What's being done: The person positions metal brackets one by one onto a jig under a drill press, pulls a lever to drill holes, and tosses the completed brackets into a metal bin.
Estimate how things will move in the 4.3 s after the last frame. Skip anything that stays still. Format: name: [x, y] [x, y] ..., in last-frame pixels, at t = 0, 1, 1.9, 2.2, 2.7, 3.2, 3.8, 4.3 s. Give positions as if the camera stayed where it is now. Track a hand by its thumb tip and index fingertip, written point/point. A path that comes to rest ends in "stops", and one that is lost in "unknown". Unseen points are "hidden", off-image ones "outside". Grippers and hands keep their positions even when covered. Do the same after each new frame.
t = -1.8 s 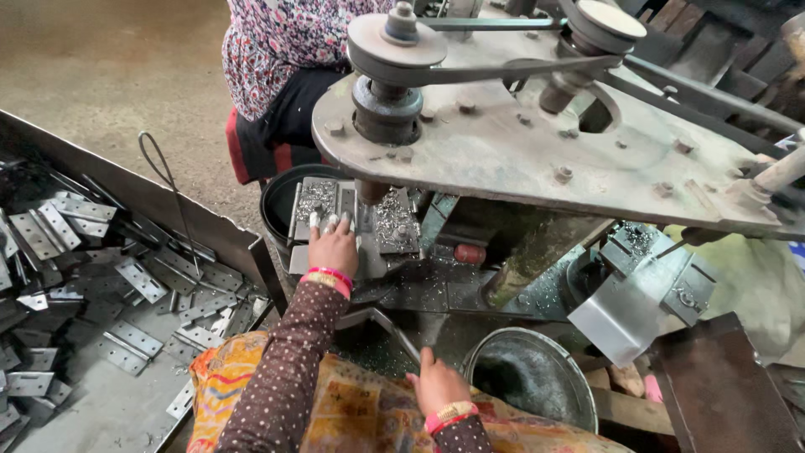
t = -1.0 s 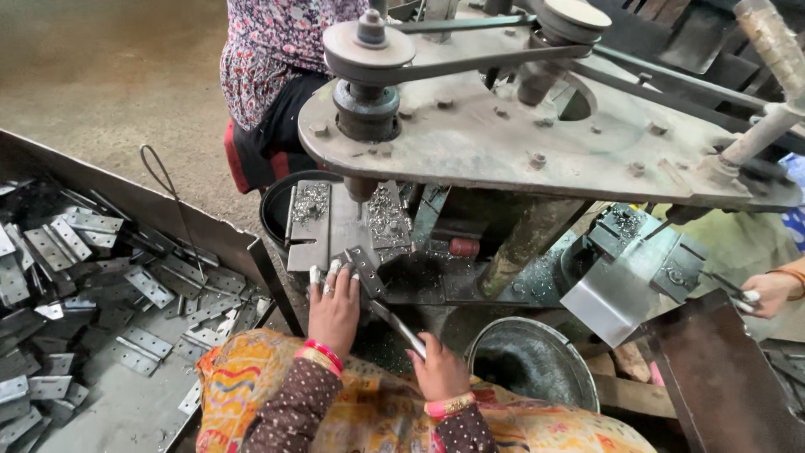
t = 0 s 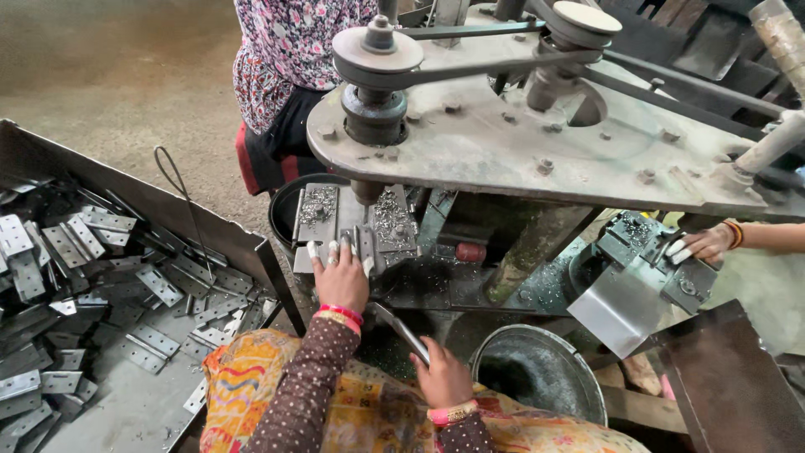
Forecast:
steel hinge bracket with holes: [358, 247] [353, 233] [352, 230] [355, 233] [357, 225] [353, 219] [355, 212] [356, 207]
left hand: [357, 267]/[353, 257] [353, 251]/[349, 245] [350, 255]/[346, 245] [354, 250]/[351, 245] [356, 253]/[353, 246] [351, 249]/[349, 241] [352, 247]/[351, 243] [354, 240]/[353, 238]
right hand: [412, 355]/[425, 337] [421, 380]/[426, 359] [417, 375]/[424, 370] [422, 366]/[433, 358] [417, 364]/[434, 355] [419, 364]/[424, 375] [416, 383]/[425, 371] [420, 383]/[429, 376]

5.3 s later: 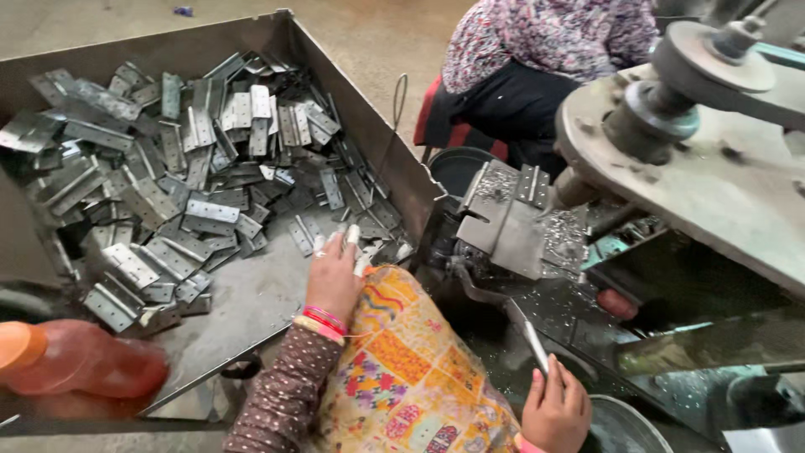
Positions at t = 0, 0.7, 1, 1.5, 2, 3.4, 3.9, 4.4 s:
bent metal drill press lever: [519, 320] [498, 312] [511, 315] [522, 315] [533, 319] [529, 318] [504, 319] [498, 319]
steel hinge bracket with holes: [211, 216] [185, 204] [229, 240] [240, 220] [317, 244] [532, 243] [536, 227] [536, 228]
left hand: [362, 261]/[352, 232] [232, 224]/[188, 209] [269, 256]/[240, 235] [244, 228]/[239, 234] [306, 230]/[308, 226] [485, 260]/[490, 245] [502, 248]/[500, 236] [501, 246]/[499, 237]
right hand: [538, 369]/[553, 356] [530, 378]/[541, 365] [538, 377]/[546, 364] [536, 375]/[545, 354] [538, 374]/[551, 352] [529, 360]/[549, 340] [520, 377]/[532, 367] [517, 380]/[522, 375]

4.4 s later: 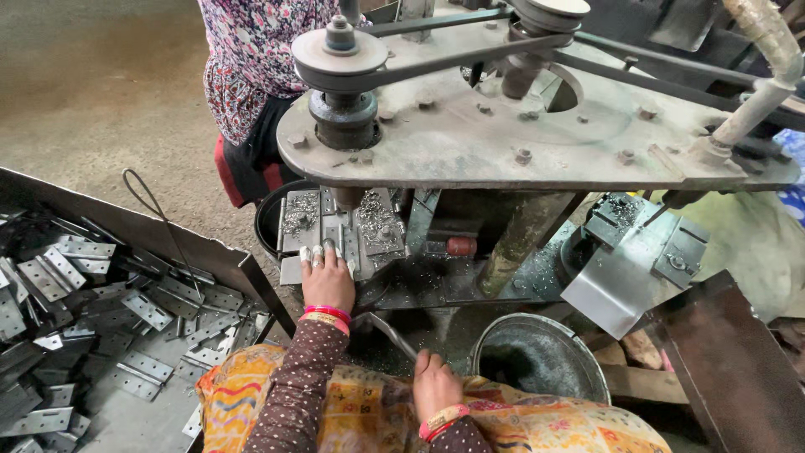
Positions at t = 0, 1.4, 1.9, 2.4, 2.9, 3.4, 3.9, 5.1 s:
bent metal drill press lever: [384, 327] [389, 331] [385, 330] [385, 342] [391, 342] [386, 331] [384, 331] [389, 324]
steel hinge bracket with holes: [340, 243] [345, 238] [339, 235] [337, 227] [343, 217] [359, 278] [317, 267] [343, 238]
left hand: [341, 268]/[336, 260] [343, 263]/[340, 258] [336, 256]/[334, 245] [336, 256]/[335, 251] [342, 246]/[342, 241] [349, 299]/[346, 279] [347, 271]/[346, 261] [345, 261]/[338, 254]
right hand: [428, 368]/[430, 360] [415, 383]/[427, 354] [409, 384]/[423, 351] [407, 403]/[421, 375] [405, 404]/[423, 366] [407, 364]/[420, 354] [407, 365]/[419, 351] [419, 371]/[430, 356]

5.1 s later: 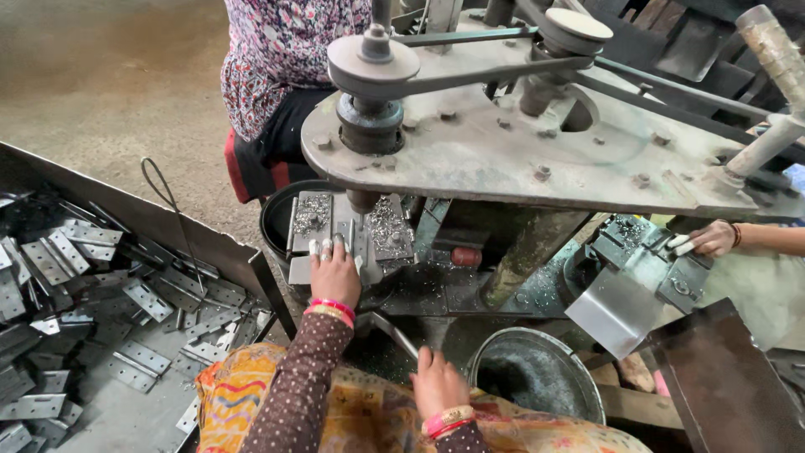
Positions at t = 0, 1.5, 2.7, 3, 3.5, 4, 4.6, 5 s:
steel hinge bracket with holes: [350, 239] [349, 230] [345, 211] [345, 216] hidden hidden hidden hidden
left hand: [350, 262]/[344, 254] [347, 256]/[344, 247] [343, 246]/[343, 245] [345, 258]/[346, 250] [299, 296]/[294, 268] outside outside outside
right hand: [415, 377]/[427, 362] [418, 389]/[421, 380] [406, 388]/[416, 381] [407, 374]/[421, 363] [408, 362]/[422, 352] [420, 359]/[434, 343] [412, 356]/[426, 342] [410, 360]/[423, 346]

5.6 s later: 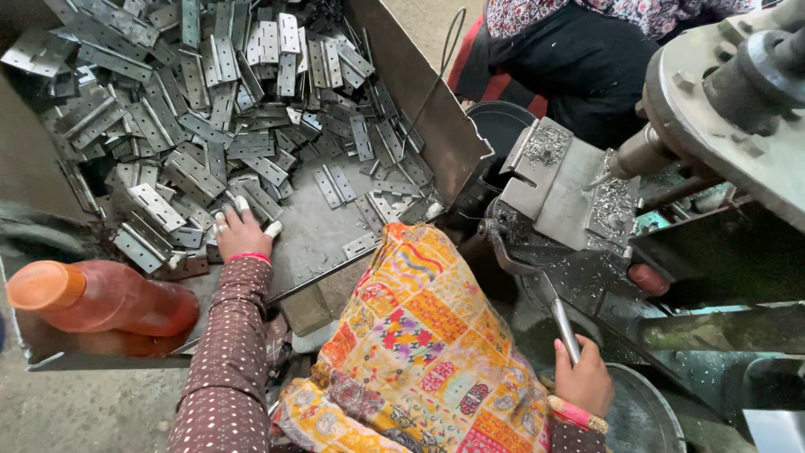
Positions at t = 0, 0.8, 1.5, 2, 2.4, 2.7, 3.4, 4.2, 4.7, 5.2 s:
bent metal drill press lever: [550, 292] [553, 299] [554, 301] [548, 302] [544, 300] [521, 301] [517, 304] [515, 303] [514, 300] [515, 310]
steel hinge bracket with holes: [234, 206] [256, 195] [399, 172] [571, 233] [574, 204] [577, 198] [569, 197] [573, 199] [580, 184] [578, 185]
left hand: [279, 225]/[242, 199] [280, 215]/[253, 196] [369, 198]/[383, 175] [550, 254]/[550, 237] [556, 227]/[553, 214] [554, 221]/[551, 212] [558, 215]/[551, 202] [554, 220]/[550, 208] [553, 215]/[550, 208] [554, 211]/[552, 203]
right hand: [560, 342]/[578, 339] [563, 346]/[578, 343] [556, 341]/[575, 339] [548, 345]/[566, 342] [545, 349]/[560, 351] [533, 352]/[532, 361] [527, 358]/[530, 355] [523, 352]/[525, 351] [521, 348]/[523, 350] [509, 361]/[528, 358]

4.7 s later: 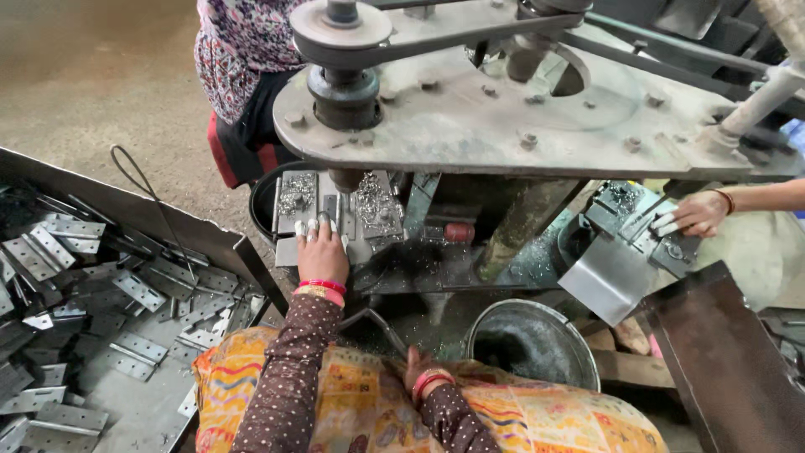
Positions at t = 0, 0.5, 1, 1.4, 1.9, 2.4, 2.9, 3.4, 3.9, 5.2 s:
steel hinge bracket with holes: [338, 214] [339, 215] [337, 216] [338, 214] [343, 197] [352, 266] [334, 241] [352, 260] [348, 263] [341, 234]
left hand: [338, 248]/[335, 243] [338, 245]/[335, 238] [338, 247]/[336, 243] [335, 248]/[333, 243] [340, 234]/[339, 231] [351, 300]/[348, 282] [340, 254]/[339, 241] [348, 283]/[341, 270] [338, 274]/[335, 276] [347, 250]/[336, 245]
right hand: [410, 360]/[418, 358] [400, 383]/[416, 365] [402, 366]/[418, 348] [403, 377]/[415, 361] [403, 386]/[414, 354] [399, 347]/[415, 334] [398, 349]/[413, 337] [398, 349]/[413, 340] [398, 346]/[412, 336] [415, 360]/[424, 352]

